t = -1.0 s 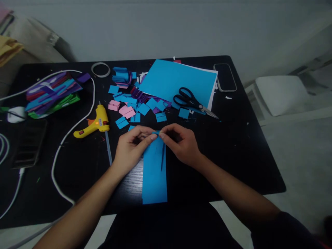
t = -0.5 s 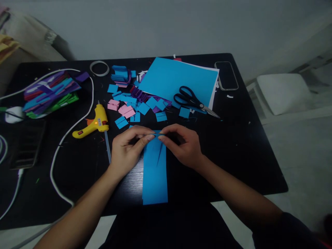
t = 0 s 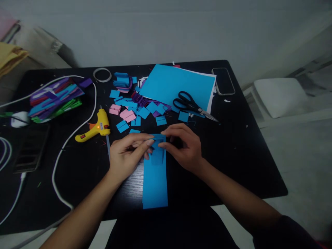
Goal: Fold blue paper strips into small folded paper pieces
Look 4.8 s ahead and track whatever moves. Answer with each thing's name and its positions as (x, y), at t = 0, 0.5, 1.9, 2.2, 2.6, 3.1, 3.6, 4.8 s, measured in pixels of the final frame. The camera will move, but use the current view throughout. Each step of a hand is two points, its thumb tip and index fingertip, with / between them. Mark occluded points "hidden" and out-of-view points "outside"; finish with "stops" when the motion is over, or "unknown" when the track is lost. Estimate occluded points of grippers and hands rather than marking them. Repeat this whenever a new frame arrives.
narrow creased blue paper strip: (157, 146) (157, 133) (162, 123) (162, 124) (158, 123) (157, 123) (157, 121) (159, 132)
left hand: (152, 142)/(153, 137) (146, 142)/(143, 141) (154, 139)/(147, 132) (155, 144)/(149, 131) (150, 139)/(148, 132) (150, 138)/(150, 135) (150, 138)/(150, 136) (155, 141)/(154, 140)
right hand: (160, 143)/(162, 136) (165, 134)/(169, 132) (159, 141)/(163, 134) (159, 140)/(162, 136) (159, 140)/(162, 136) (159, 140)/(162, 136) (161, 139)/(162, 135) (163, 132)/(165, 128)

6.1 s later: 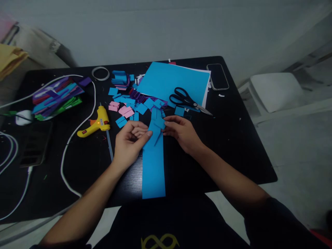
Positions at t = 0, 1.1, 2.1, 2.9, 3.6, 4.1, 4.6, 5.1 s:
narrow creased blue paper strip: (157, 127) (153, 124) (158, 150) (157, 146) (156, 146) (157, 147) (156, 148) (156, 152)
left hand: (154, 132)/(147, 129) (150, 135)/(151, 128) (155, 131)/(153, 134) (162, 142)/(149, 144) (161, 142)/(148, 143) (162, 142)/(149, 144) (160, 143)/(148, 144) (159, 142)/(153, 144)
right hand: (164, 121)/(164, 119) (158, 132)/(157, 127) (153, 134)/(157, 133) (156, 130)/(159, 132) (154, 131)/(157, 133) (154, 134)/(158, 133) (156, 131)/(158, 133) (157, 134)/(158, 136)

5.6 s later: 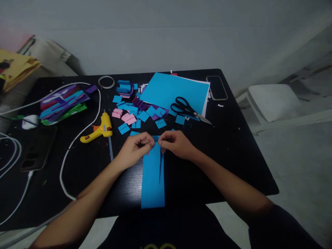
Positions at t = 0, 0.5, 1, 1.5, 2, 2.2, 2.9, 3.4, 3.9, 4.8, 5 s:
narrow creased blue paper strip: (156, 160) (155, 161) (153, 158) (155, 157) (156, 157) (156, 159) (159, 157) (162, 160) (162, 160) (163, 159) (162, 156)
left hand: (154, 143)/(153, 147) (154, 143)/(151, 147) (151, 141)/(150, 144) (154, 138)/(151, 142) (155, 139)/(152, 141) (155, 140)/(153, 143) (152, 138)/(150, 141) (154, 140)/(152, 144) (153, 142)/(151, 144) (148, 144)/(148, 144) (147, 139)/(147, 140)
right hand: (158, 144)/(159, 145) (158, 146)/(158, 146) (160, 143)/(161, 143) (152, 149)/(155, 151) (153, 148)/(155, 151) (153, 149)/(155, 153) (155, 146)/(159, 149) (154, 146)/(168, 148) (153, 147)/(169, 148) (156, 143)/(170, 146) (156, 141)/(170, 145)

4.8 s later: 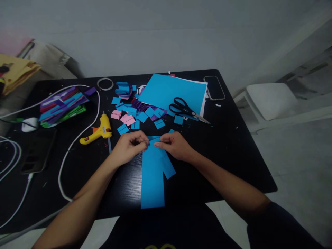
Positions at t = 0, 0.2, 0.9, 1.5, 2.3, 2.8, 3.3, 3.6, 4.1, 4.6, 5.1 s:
narrow creased blue paper strip: (162, 159) (161, 156) (162, 158) (162, 161) (159, 160) (156, 165) (151, 161) (152, 162) (153, 161) (157, 154) (155, 150)
wide flat blue paper strip: (153, 172) (153, 172) (153, 172) (153, 172) (153, 172) (146, 172) (143, 170) stops
left hand: (147, 144)/(147, 144) (146, 139)/(146, 141) (146, 142)/(146, 145) (151, 144)/(151, 147) (149, 144)/(149, 147) (151, 145)/(150, 149) (146, 143)/(146, 146) (149, 142)/(147, 146) (150, 140)/(148, 145) (150, 140)/(148, 136) (151, 139)/(150, 135)
right hand: (155, 144)/(169, 146) (155, 141)/(169, 145) (155, 143)/(169, 146) (153, 148)/(168, 149) (153, 145)/(156, 145) (154, 148)/(155, 148) (160, 145)/(159, 145) (156, 148)/(153, 140) (156, 148)/(151, 141) (154, 142)/(158, 141) (155, 141)/(156, 137)

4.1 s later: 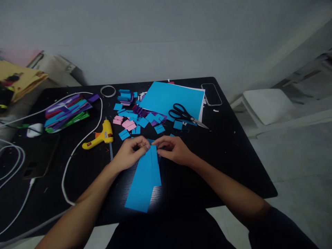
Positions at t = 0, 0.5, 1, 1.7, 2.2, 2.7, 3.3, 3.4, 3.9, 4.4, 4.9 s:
narrow creased blue paper strip: (154, 165) (157, 159) (156, 154) (156, 154) (157, 155) (158, 155) (157, 149) (157, 149) (157, 143) (151, 142) (149, 149)
left hand: (150, 145)/(148, 149) (151, 145)/(149, 141) (152, 144)/(150, 140) (153, 145)/(155, 141) (153, 145)/(152, 141) (152, 144)/(152, 145) (147, 137)/(144, 135) (148, 137)/(146, 135) (151, 139)/(148, 134) (147, 140)/(147, 134) (148, 137)/(148, 134)
right hand: (157, 153)/(152, 146) (154, 146)/(158, 146) (156, 146)/(156, 142) (155, 144)/(156, 141) (156, 144)/(157, 143) (156, 144)/(157, 144) (159, 137)/(159, 142) (158, 139)/(157, 139) (155, 147)/(151, 137) (152, 155)/(152, 140) (151, 156)/(151, 143)

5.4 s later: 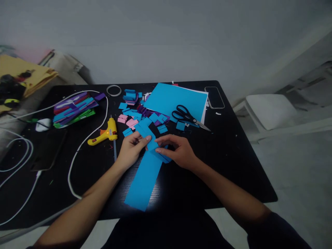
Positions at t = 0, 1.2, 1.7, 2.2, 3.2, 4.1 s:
narrow creased blue paper strip: (153, 140) (149, 138) (162, 136) (166, 132) (161, 134) (160, 138)
left hand: (153, 137)/(148, 144) (152, 145)/(150, 148) (150, 148)/(154, 145) (151, 149)/(159, 146) (156, 151)/(156, 147) (153, 143)/(155, 143)
right hand: (156, 151)/(154, 141) (159, 152)/(159, 140) (162, 150)/(158, 144) (164, 146)/(160, 139) (159, 153)/(159, 148) (163, 146)/(160, 143)

